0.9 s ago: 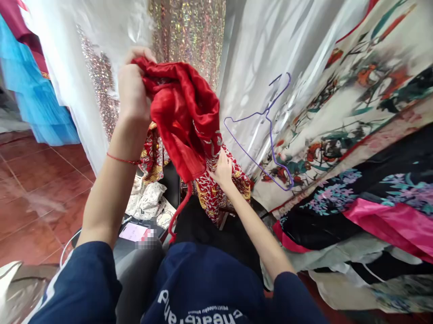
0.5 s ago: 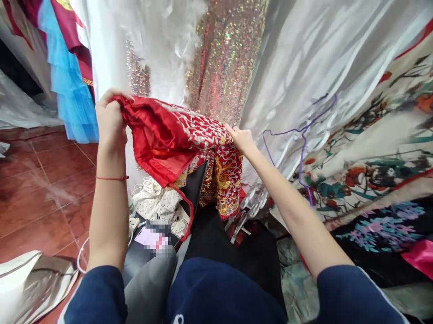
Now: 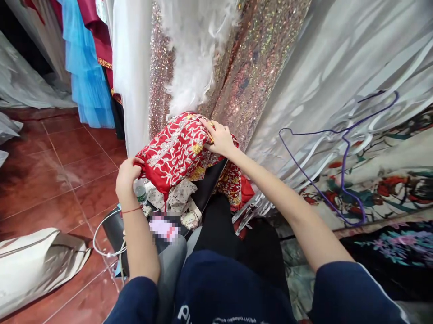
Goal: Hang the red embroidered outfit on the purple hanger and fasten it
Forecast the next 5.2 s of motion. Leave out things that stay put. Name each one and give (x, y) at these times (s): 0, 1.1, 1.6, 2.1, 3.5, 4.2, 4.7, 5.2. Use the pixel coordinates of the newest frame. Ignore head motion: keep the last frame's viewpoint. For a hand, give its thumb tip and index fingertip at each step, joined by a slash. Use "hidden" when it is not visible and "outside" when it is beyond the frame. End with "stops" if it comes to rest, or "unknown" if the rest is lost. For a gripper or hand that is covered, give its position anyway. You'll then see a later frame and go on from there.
red embroidered skirt: (181, 148) (201, 147) (195, 127) (254, 162) (296, 195) (308, 200) (338, 194) (317, 194)
right hand: (203, 142)/(202, 120) (179, 159)/(172, 159) (228, 84)/(222, 91) (336, 158)/(381, 130) (357, 221)/(340, 216) (386, 220)/(360, 215) (418, 171)/(407, 169) (373, 162)/(360, 161)

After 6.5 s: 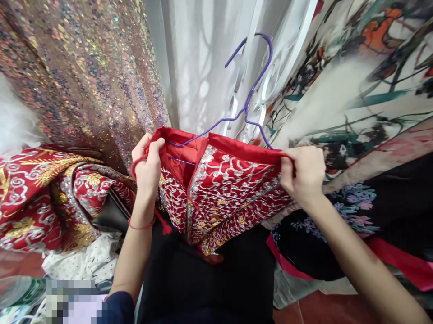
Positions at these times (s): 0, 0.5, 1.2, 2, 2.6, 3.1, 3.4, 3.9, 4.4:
red embroidered skirt: (223, 191) (227, 195) (226, 194) (224, 193) (232, 187) (236, 189) (238, 187) (240, 186) (242, 184)
left hand: (159, 136)/(157, 152) (181, 154)/(181, 156) (165, 162)/(176, 144) (187, 141)/(188, 135) (196, 155)/(185, 159) (198, 159)/(189, 162) (200, 160)/(187, 165) (200, 161)/(191, 165) (200, 161)/(193, 165)
right hand: (281, 160)/(273, 156) (210, 144)/(200, 149) (209, 139)/(200, 143) (189, 130)/(186, 132) (197, 197)/(195, 195) (189, 204)/(190, 206) (192, 199)/(192, 202) (194, 206)/(194, 213) (197, 204)/(196, 208)

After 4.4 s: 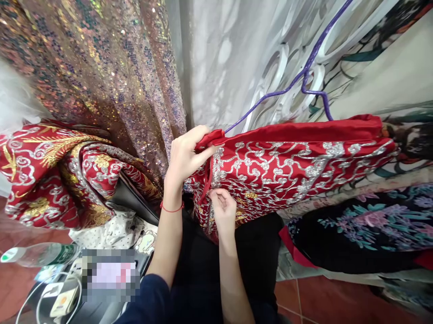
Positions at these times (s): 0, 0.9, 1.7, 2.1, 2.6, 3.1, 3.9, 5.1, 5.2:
red embroidered skirt: (271, 173) (269, 174) (261, 173) (253, 173) (254, 174) (255, 178) (252, 181) (260, 178) (260, 178)
left hand: (222, 143)/(211, 147) (212, 153)/(194, 123) (202, 197)/(205, 192) (180, 200)/(191, 200) (195, 190)/(195, 191) (203, 189)/(206, 186) (184, 104)/(176, 113) (195, 168)/(197, 165) (193, 184)/(195, 179)
right hand: (212, 191)/(210, 195) (206, 194)/(204, 197) (200, 187)/(200, 190) (199, 181)/(198, 184) (197, 181)/(195, 185) (202, 151)/(197, 158) (371, 127)/(381, 133) (205, 169)/(203, 160) (193, 179)/(191, 172)

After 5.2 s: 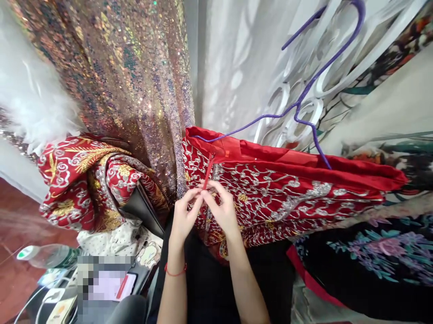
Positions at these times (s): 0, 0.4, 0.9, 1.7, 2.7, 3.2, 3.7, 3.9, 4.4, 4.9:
left hand: (202, 195)/(204, 191) (198, 208)/(206, 205) (211, 225)/(211, 218) (201, 214)/(207, 212) (204, 201)/(200, 199) (183, 198)/(187, 206) (207, 208)/(209, 207) (195, 190)/(198, 198) (204, 176)/(208, 167) (188, 165)/(187, 168)
right hand: (202, 190)/(201, 184) (212, 200)/(201, 203) (210, 208)/(203, 202) (207, 207)/(198, 208) (213, 211)/(207, 206) (224, 209)/(217, 210) (222, 208)/(220, 202) (221, 200)/(217, 209) (223, 185)/(223, 180) (237, 168)/(233, 171)

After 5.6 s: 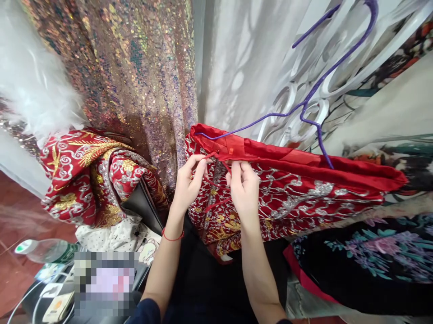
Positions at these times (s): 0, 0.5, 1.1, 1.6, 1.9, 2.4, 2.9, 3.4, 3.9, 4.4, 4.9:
red embroidered skirt: (271, 193) (265, 194) (277, 195) (278, 195) (264, 197) (261, 199) (270, 196) (256, 199) (262, 202) (264, 203) (269, 195)
left hand: (206, 161)/(210, 163) (203, 164)/(208, 170) (201, 163)/(201, 165) (196, 165)/(204, 167) (187, 150)/(191, 147) (223, 184)/(219, 178) (198, 150)/(197, 154) (188, 146)/(188, 149) (189, 140)/(183, 160) (189, 139)/(180, 157) (200, 146)/(196, 127)
right hand: (233, 161)/(227, 171) (212, 170)/(209, 172) (228, 164)/(220, 165) (234, 164)/(228, 166) (224, 176)/(219, 177) (217, 172)/(206, 171) (235, 162)/(230, 161) (253, 160)/(247, 161) (246, 161)/(246, 173) (249, 155)/(252, 167) (291, 173)/(301, 163)

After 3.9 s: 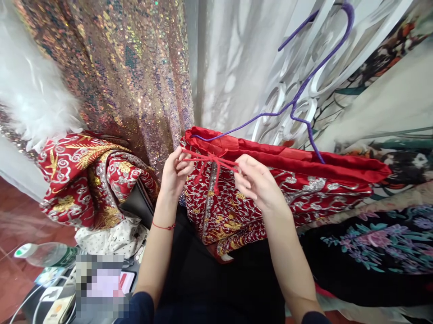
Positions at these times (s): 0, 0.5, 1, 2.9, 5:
red and gold embroidered jacket: (93, 182) (93, 182) (93, 182) (31, 217) (173, 149)
left hand: (183, 141)/(178, 161) (184, 141)/(175, 158) (196, 147)/(191, 129) outside/(7, 245) (173, 118)/(166, 98)
right hand: (238, 160)/(240, 172) (241, 155)/(245, 166) (282, 171)/(292, 161) (81, 221)/(71, 212) (204, 83)/(207, 90)

